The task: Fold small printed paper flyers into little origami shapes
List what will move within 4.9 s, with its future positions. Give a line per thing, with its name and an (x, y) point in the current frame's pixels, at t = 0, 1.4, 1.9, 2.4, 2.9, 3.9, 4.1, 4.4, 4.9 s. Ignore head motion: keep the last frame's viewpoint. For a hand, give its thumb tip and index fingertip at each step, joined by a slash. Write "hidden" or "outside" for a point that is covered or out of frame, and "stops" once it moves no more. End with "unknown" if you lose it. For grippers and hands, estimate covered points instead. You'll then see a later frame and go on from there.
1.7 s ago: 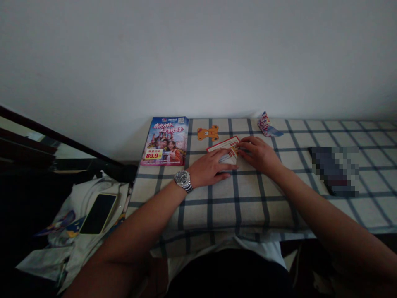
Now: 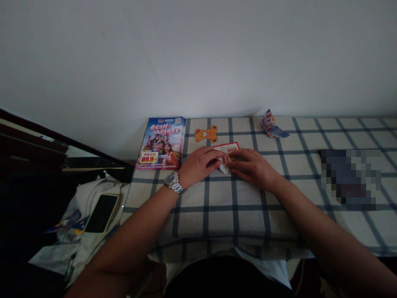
left hand: (221, 162)/(225, 156) (220, 158)/(223, 153) (226, 167)/(229, 162) (226, 171)/(232, 163) stops
right hand: (234, 171)/(227, 166) (231, 178)/(222, 173) (236, 169)/(229, 166) (239, 164)/(231, 156) (236, 162)/(228, 152) (237, 160)/(227, 152) (237, 160)/(228, 152) (237, 161)/(228, 155) (238, 161)/(229, 157)

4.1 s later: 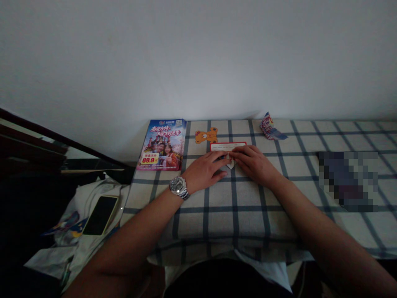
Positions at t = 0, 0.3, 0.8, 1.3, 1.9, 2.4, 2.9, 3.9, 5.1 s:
left hand: (226, 174)/(232, 163) (226, 174)/(231, 163) (225, 175)/(231, 163) (225, 174)/(232, 163) (225, 174)/(231, 163) (223, 176)/(230, 170) stops

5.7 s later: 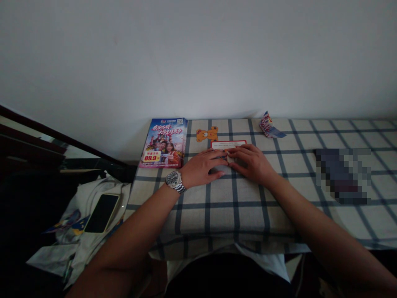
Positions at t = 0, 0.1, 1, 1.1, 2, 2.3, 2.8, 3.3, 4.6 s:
left hand: (223, 174)/(228, 167) (223, 173)/(228, 166) (219, 166)/(225, 162) (219, 165)/(225, 163) (214, 155)/(218, 152) (212, 154)/(215, 152) (212, 153)/(213, 154) (222, 166)/(227, 160) (227, 174)/(232, 163)
right hand: (232, 165)/(229, 158) (231, 165)/(229, 158) (231, 166)/(229, 159) (231, 166)/(228, 159) (231, 165)/(229, 159) (231, 166)/(229, 159) (231, 165)/(228, 159) (231, 165)/(228, 157) (244, 150)/(246, 151)

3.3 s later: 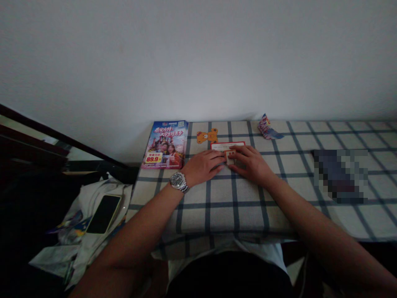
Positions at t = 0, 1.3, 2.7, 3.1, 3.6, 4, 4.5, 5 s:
partly folded printed paper flyer: (228, 152) (228, 153) (222, 152) (221, 154) (225, 161) stops
left hand: (222, 167)/(227, 161) (227, 174)/(232, 164) (228, 171)/(230, 157) (227, 169)/(231, 161) (232, 175)/(235, 161) stops
right hand: (231, 166)/(228, 158) (244, 151)/(246, 152) (237, 169)/(228, 161) (238, 167)/(230, 161) (241, 159)/(234, 155) (238, 150)/(238, 150) (237, 149)/(237, 149) (237, 155)/(238, 155)

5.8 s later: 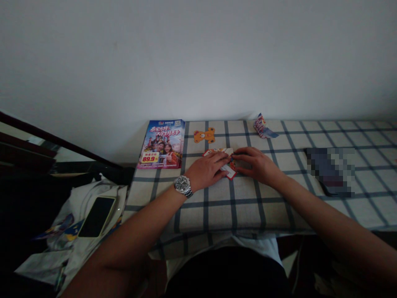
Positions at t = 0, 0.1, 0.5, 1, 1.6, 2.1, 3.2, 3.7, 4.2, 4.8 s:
left hand: (228, 173)/(232, 161) (228, 173)/(232, 160) (228, 173)/(232, 159) (226, 171)/(227, 157) (220, 171)/(224, 158) (219, 167)/(224, 159) (221, 163)/(224, 158) (220, 160)/(224, 158) (219, 163)/(225, 159) (220, 165)/(223, 161)
right hand: (236, 169)/(231, 159) (236, 169)/(231, 159) (238, 168)/(231, 158) (232, 162)/(226, 156) (231, 165)/(225, 157) (230, 169)/(224, 159) (232, 162)/(229, 162) (230, 158)/(227, 156) (229, 158)/(227, 156) (230, 164)/(225, 161)

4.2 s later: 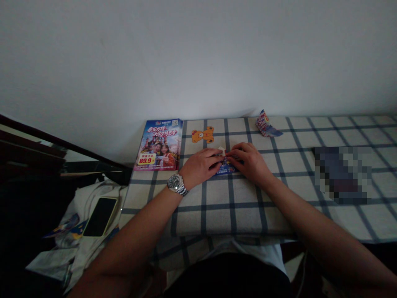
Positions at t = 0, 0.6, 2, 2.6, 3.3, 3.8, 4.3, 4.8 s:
partly folded printed paper flyer: (223, 164) (223, 164) (230, 164) (234, 163) stops
left hand: (219, 164)/(225, 160) (220, 166)/(223, 162) (225, 171)/(227, 164) (225, 175)/(229, 168) (227, 176)/(231, 168) (227, 175)/(231, 163) (227, 171)/(232, 163) (230, 172)/(232, 162)
right hand: (229, 159)/(227, 157) (231, 165)/(225, 162) (233, 162)/(228, 158) (234, 162)/(228, 158) (235, 164)/(229, 161) (236, 163)/(230, 160) (237, 157)/(234, 156) (237, 157)/(235, 156)

